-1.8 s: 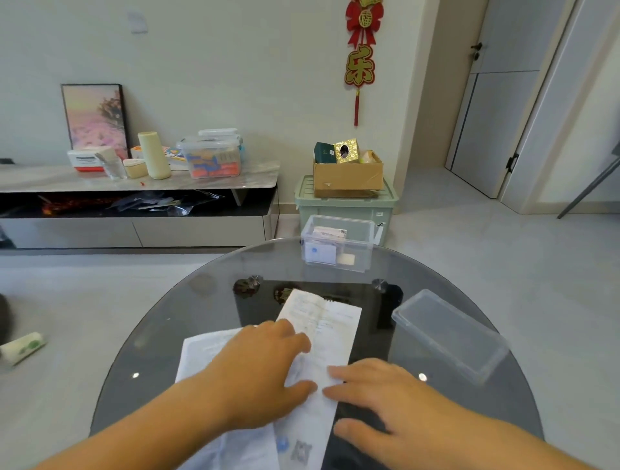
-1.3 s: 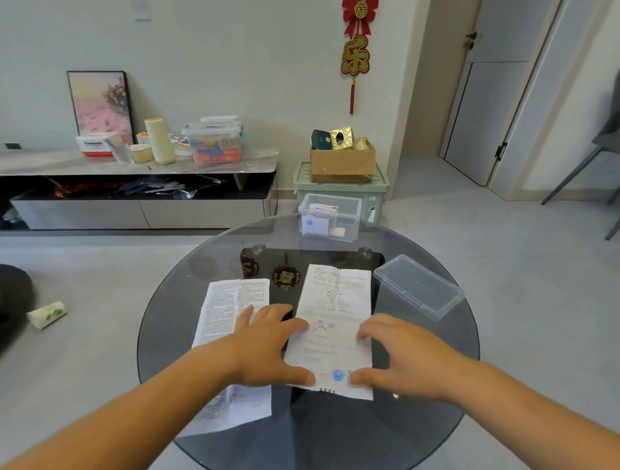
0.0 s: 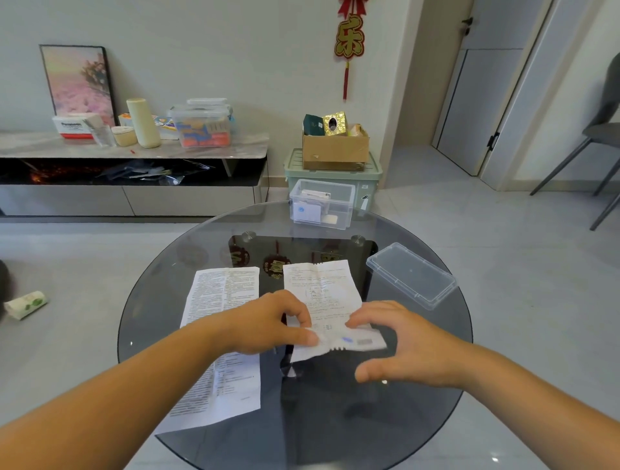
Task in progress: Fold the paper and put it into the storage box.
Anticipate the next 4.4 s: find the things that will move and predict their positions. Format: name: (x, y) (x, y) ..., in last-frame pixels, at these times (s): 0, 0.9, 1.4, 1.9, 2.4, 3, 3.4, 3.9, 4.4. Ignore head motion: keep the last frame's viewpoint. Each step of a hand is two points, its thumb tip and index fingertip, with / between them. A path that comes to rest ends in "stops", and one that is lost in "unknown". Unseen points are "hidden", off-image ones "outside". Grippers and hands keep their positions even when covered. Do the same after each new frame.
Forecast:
shorter white leaflet with QR code: (326, 310) (331, 296) (332, 306) (339, 306) (345, 322) (331, 328) (336, 337) (342, 326) (349, 327)
left hand: (318, 338)/(310, 335) (328, 313)/(305, 271) (324, 306)/(320, 279) (354, 314)/(331, 329) (336, 345)/(326, 305) (339, 341)/(316, 312) (333, 339)/(328, 307) (329, 324)/(334, 327) (346, 335)/(330, 334)
right hand: (352, 376)/(343, 323) (341, 306)/(348, 276) (337, 330)/(338, 316) (352, 319)/(348, 330) (356, 316)/(361, 287) (344, 336)/(338, 324) (333, 365)/(335, 327) (340, 368)/(337, 327) (351, 314)/(352, 323)

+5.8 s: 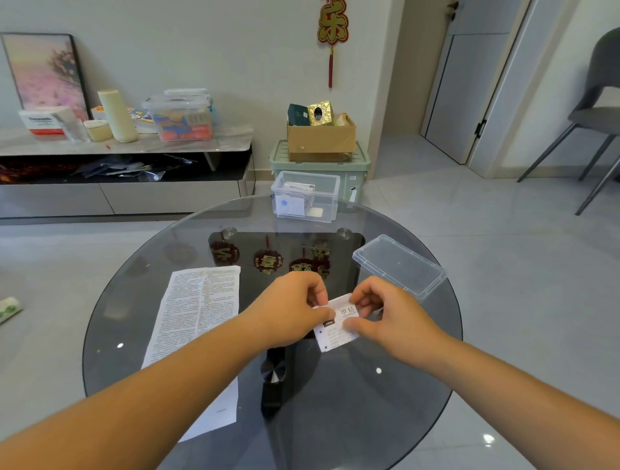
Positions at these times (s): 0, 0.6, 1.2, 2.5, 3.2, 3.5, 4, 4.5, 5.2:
shorter white leaflet with QR code: (336, 323) (338, 340) (337, 342) (303, 175) (302, 176) (302, 176) (305, 174) (303, 175) (305, 180)
left hand: (334, 309)/(326, 304) (337, 343)/(333, 342) (338, 341)/(329, 327) (308, 217)/(300, 195) (307, 212)/(301, 196) (312, 211)/(303, 195) (306, 214)/(305, 193) stops
right hand: (344, 322)/(351, 302) (344, 352)/(344, 355) (336, 351)/(336, 325) (311, 173)/(308, 176) (313, 174)/(310, 177) (315, 173)/(311, 177) (316, 174)/(313, 174) (316, 175)/(312, 176) (311, 178)/(306, 183)

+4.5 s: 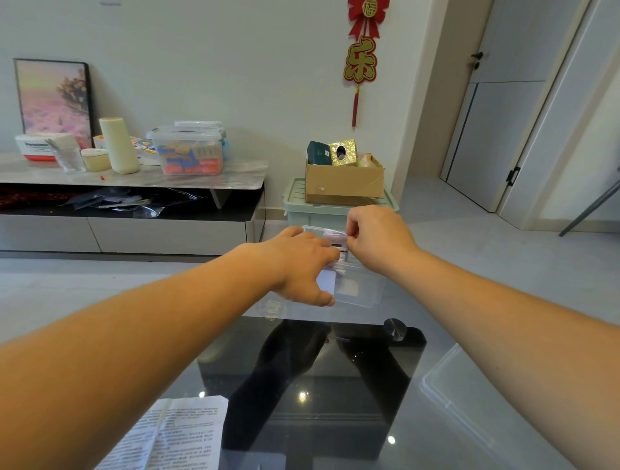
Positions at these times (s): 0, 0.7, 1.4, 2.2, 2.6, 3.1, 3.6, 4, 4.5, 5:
long white leaflet with dense text: (172, 439) (172, 439) (172, 439) (172, 439) (172, 439) (172, 439) (172, 439) outside outside outside
left hand: (338, 296)/(334, 260) (336, 294)/(335, 258) (336, 301)/(343, 245) (327, 286)/(336, 252) (324, 290)/(331, 253) (321, 285)/(321, 254) (291, 310)/(284, 284) outside unknown
right hand: (353, 236)/(348, 238) (345, 240)/(336, 245) (342, 242)/(332, 232) (335, 254)/(322, 258) (339, 259)/(321, 252) (331, 263)/(321, 254) (355, 265)/(344, 258) outside unknown

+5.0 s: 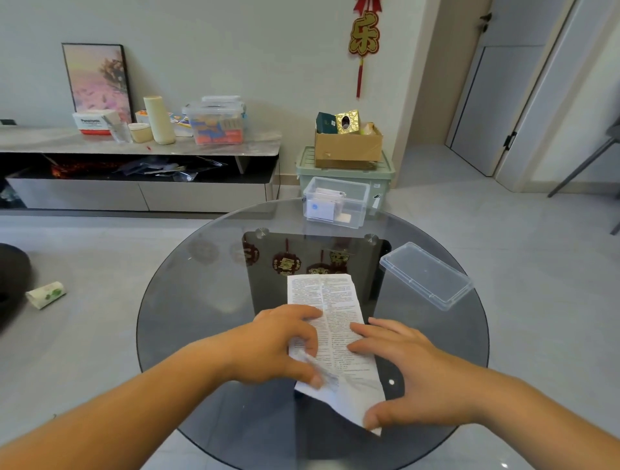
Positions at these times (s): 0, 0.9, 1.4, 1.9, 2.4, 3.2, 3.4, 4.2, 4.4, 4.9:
long white leaflet with dense text: (331, 344) (329, 315) (329, 321) (328, 323) (341, 327) (350, 329) (346, 327) (352, 340) (354, 340) (339, 338)
left hand: (324, 379)/(316, 360) (327, 323)/(304, 267) (322, 317)/(311, 282) (311, 302)/(314, 296) (334, 337)/(312, 333) (334, 323)/(299, 329) (335, 319)/(302, 319) (341, 346)/(341, 322) (342, 351)/(335, 322) (344, 357)/(322, 314)
right hand: (358, 418)/(343, 338) (343, 320)/(346, 296) (336, 343)/(325, 318) (329, 358)/(330, 324) (353, 321)/(353, 331) (364, 330)/(356, 301) (353, 339)/(348, 318) (376, 350)/(365, 328) (385, 349)/(375, 327) (350, 358)/(347, 341)

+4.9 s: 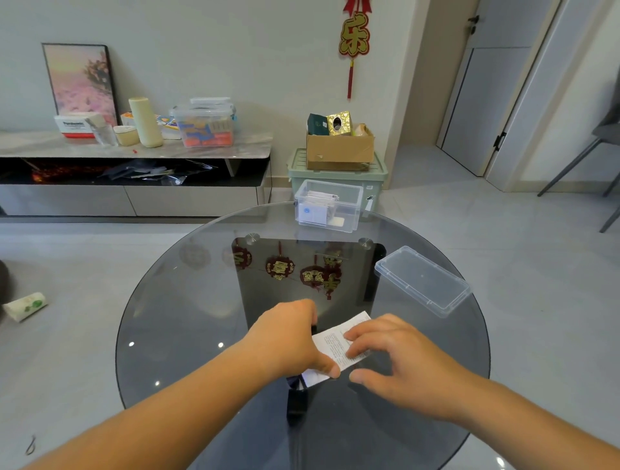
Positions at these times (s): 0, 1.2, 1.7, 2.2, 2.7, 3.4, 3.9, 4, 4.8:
long white leaflet with dense text: (334, 347) (348, 346) (349, 341) (348, 336) (349, 340) (352, 340) (358, 333) (356, 334) (354, 336)
left hand: (340, 371)/(316, 325) (336, 343)/(342, 340) (352, 347)/(330, 369) (355, 363)/(341, 299) (359, 355)/(363, 313) (356, 360)/(354, 343) (347, 327)/(347, 334) (348, 322)/(348, 324) (359, 346)/(347, 327)
right hand: (346, 374)/(342, 354) (342, 396)/(339, 338) (355, 335)/(348, 335) (340, 357)/(365, 313) (353, 339)/(348, 316) (362, 363)/(362, 359) (363, 339)/(360, 339) (363, 335)/(355, 337) (355, 338)/(367, 329)

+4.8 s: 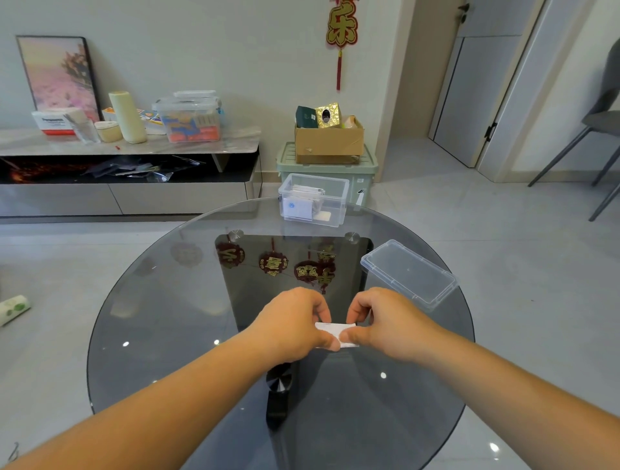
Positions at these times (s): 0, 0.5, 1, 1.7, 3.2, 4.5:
long white leaflet with dense text: (336, 333) (337, 332) (325, 286) (314, 177) (315, 179) (314, 194)
left hand: (342, 343)/(330, 324) (342, 343)/(336, 329) (328, 291)/(320, 283) (313, 217)/(308, 194) (314, 216)/(316, 196) (308, 220)/(317, 188)
right hand: (337, 335)/(350, 326) (336, 345)/(342, 330) (331, 294)/(339, 286) (323, 174)/(320, 176) (327, 178)/(323, 180) (322, 184)/(313, 193)

